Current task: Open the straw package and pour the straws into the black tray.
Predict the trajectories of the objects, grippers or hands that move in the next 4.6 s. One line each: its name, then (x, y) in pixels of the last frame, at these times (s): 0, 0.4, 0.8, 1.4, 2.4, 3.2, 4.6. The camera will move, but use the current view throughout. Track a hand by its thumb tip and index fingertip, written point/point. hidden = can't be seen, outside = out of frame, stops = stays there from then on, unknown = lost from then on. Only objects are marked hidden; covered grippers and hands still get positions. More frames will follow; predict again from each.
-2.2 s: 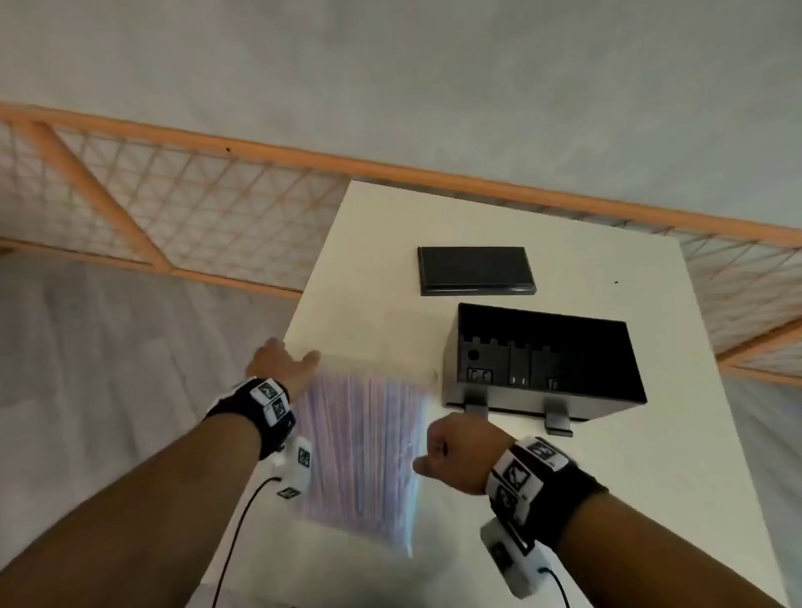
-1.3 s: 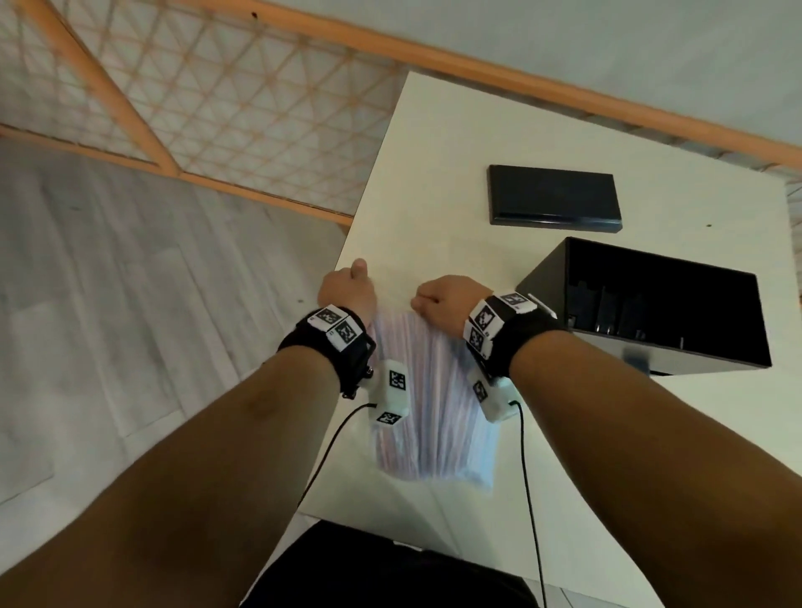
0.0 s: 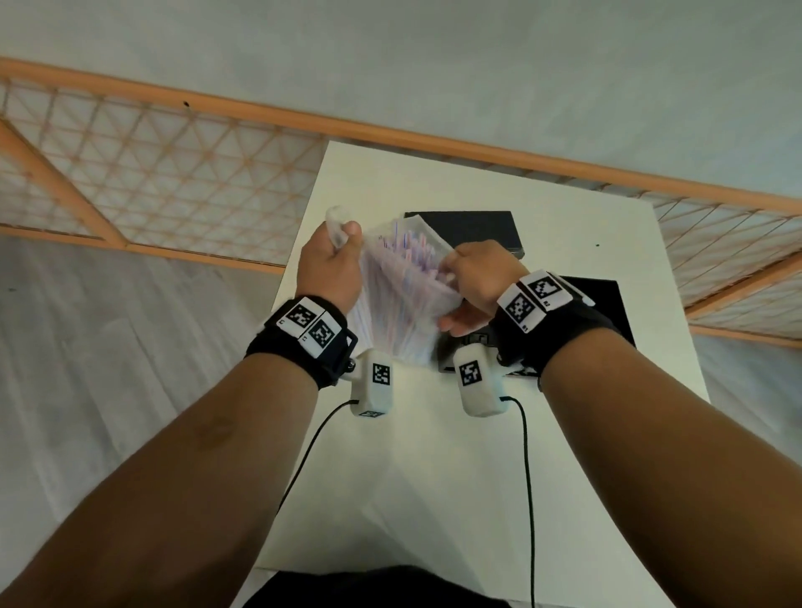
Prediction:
clear plastic straw bag: (399, 288) (372, 261) (445, 213) (586, 193) (543, 260) (609, 249) (579, 240)
bunch of pink and blue striped straws: (401, 288) (367, 261) (440, 218) (583, 193) (529, 277) (589, 295) (548, 295)
left hand: (351, 222)/(360, 242) (299, 220)/(333, 246) (376, 184)/(433, 205) (567, 247)/(514, 224) (533, 332)/(507, 279) (556, 226)/(505, 190) (546, 188)/(527, 173)
right hand: (441, 262)/(435, 277) (423, 224)/(396, 243) (488, 162)/(460, 183) (546, 213)/(552, 241) (539, 321)/(548, 270) (630, 229)/(616, 218) (576, 248)/(586, 205)

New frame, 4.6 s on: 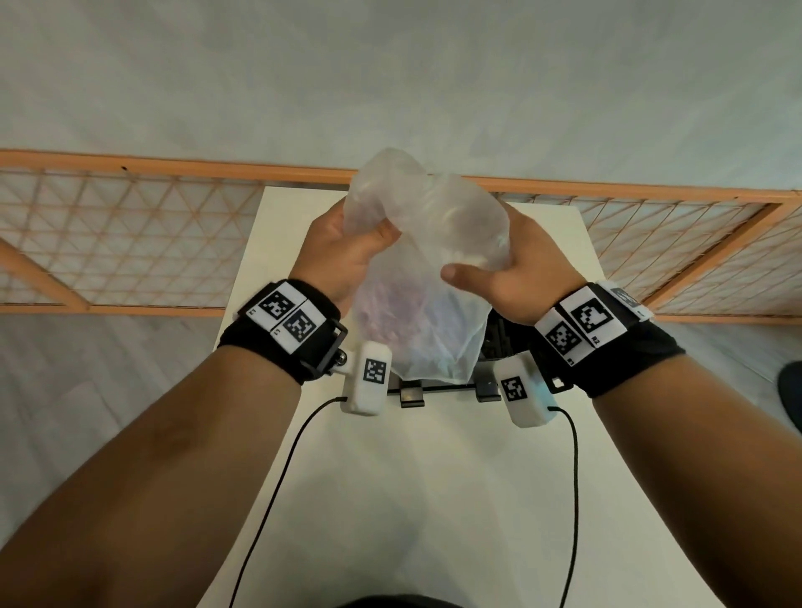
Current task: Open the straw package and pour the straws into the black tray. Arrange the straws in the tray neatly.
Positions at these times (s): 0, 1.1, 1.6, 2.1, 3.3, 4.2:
clear plastic straw bag: (424, 261) (423, 248) (448, 203) (490, 127) (302, 311) (287, 321)
black rectangular tray: (470, 357) (470, 357) (470, 357) (470, 357) (464, 339) (471, 359)
left hand: (406, 216)/(399, 203) (382, 214)/(376, 202) unknown
right hand: (444, 266)/(450, 226) (460, 236)/(470, 241) unknown

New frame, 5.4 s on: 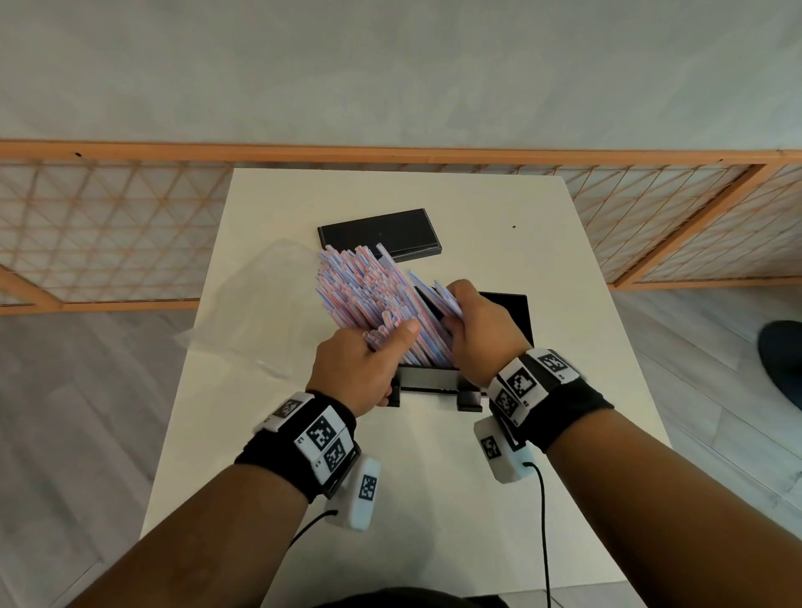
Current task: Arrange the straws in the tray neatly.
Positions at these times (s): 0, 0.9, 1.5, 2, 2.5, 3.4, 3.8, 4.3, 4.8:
left hand: (412, 317)/(394, 363) (405, 320)/(396, 360) (404, 319)/(395, 362) (403, 317)/(395, 362) (405, 317)/(396, 359) (402, 314)/(396, 357) (381, 301)/(389, 353) (364, 291)/(392, 342) (342, 292)/(291, 295)
right hand: (448, 315)/(443, 303) (452, 352)/(475, 317) (434, 301)/(436, 291) (451, 324)/(454, 319) (446, 303)/(448, 299) (433, 327)/(457, 356) (424, 361)/(433, 358) (409, 355)/(419, 356) (450, 346)/(484, 341)

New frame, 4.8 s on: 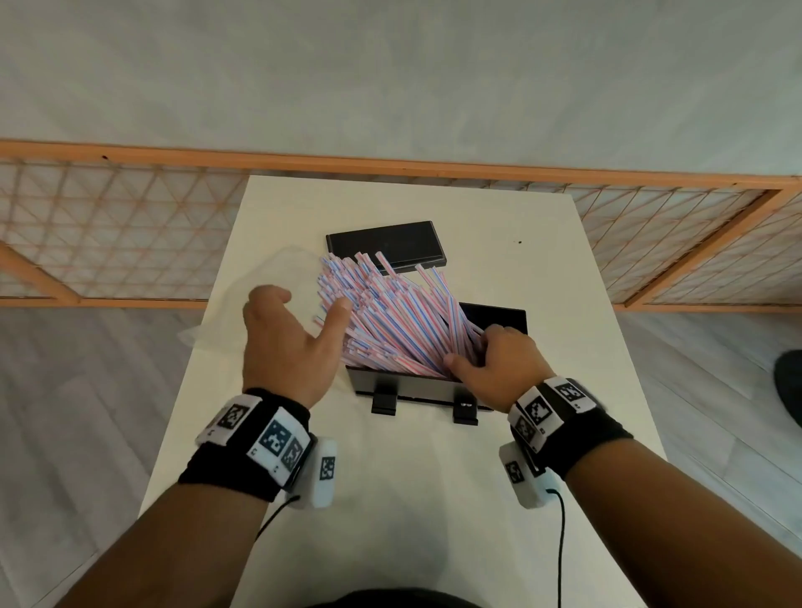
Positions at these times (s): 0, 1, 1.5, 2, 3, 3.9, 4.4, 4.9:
bunch of pink and blue striped straws: (395, 320) (387, 317) (394, 317) (401, 315) (406, 312) (403, 311) (411, 307) (424, 308)
left hand: (342, 299)/(293, 299) (362, 305)/(365, 353) (372, 307)/(370, 356) (377, 306)/(371, 324) (378, 321)/(361, 328) (377, 334)/(357, 330) (403, 317)/(380, 315) (398, 319)/(370, 336)
right hand: (446, 357)/(481, 354) (430, 351)/(466, 361) (413, 361)/(441, 387) (410, 364)/(430, 387) (382, 377)/(413, 380) (381, 382)/(391, 372) (376, 380)/(397, 369) (388, 377)/(413, 378)

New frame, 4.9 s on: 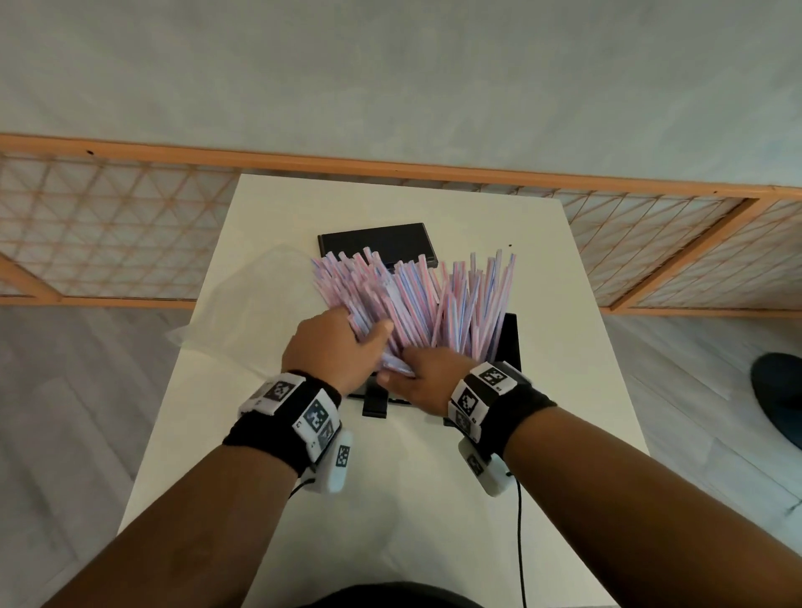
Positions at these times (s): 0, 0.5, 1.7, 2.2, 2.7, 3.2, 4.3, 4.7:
bunch of pink and blue striped straws: (416, 308) (408, 314) (407, 322) (398, 318) (382, 317) (381, 317) (379, 316) (387, 319)
left hand: (390, 320)/(362, 336) (390, 350)/(335, 332) (402, 374)/(331, 318) (401, 375)/(339, 327) (403, 374)/(344, 333) (403, 373)/(344, 334) stops
right hand: (379, 377)/(405, 378) (439, 375)/(405, 371) (519, 291)/(524, 297) (430, 342)/(492, 313) (415, 347)/(446, 311) (410, 325)/(412, 300) (411, 333)/(414, 304) (435, 348)/(477, 320)

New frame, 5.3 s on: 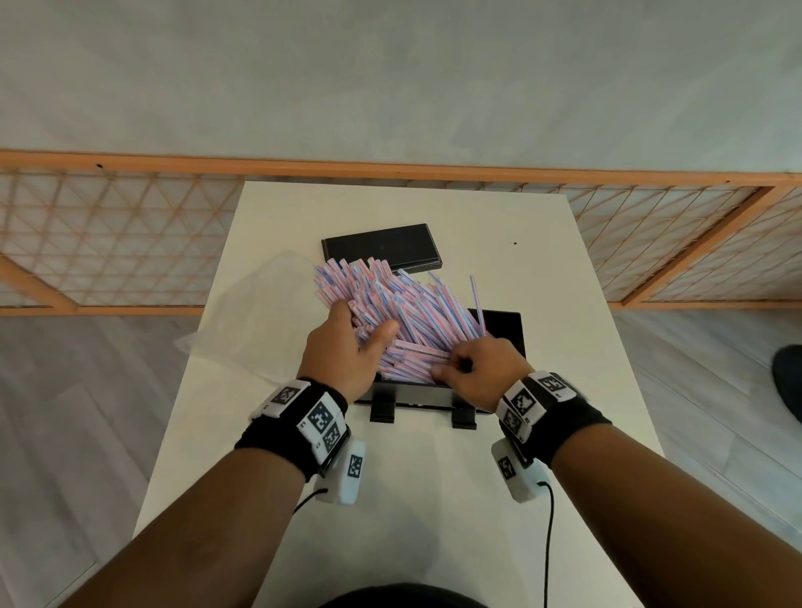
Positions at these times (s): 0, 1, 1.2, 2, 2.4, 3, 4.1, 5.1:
left hand: (393, 319)/(365, 316) (369, 302)/(350, 327) (363, 315)/(332, 334) (367, 310)/(346, 304) (399, 360)/(353, 322) (401, 378)/(353, 329) (407, 376)/(355, 343) (405, 376)/(356, 344)
right hand: (433, 365)/(454, 374) (409, 368)/(440, 389) (395, 371)/(418, 373) (389, 374)/(405, 361) (416, 387)/(443, 394) (467, 310)/(478, 326) (434, 373)/(459, 336) (439, 348)/(468, 305)

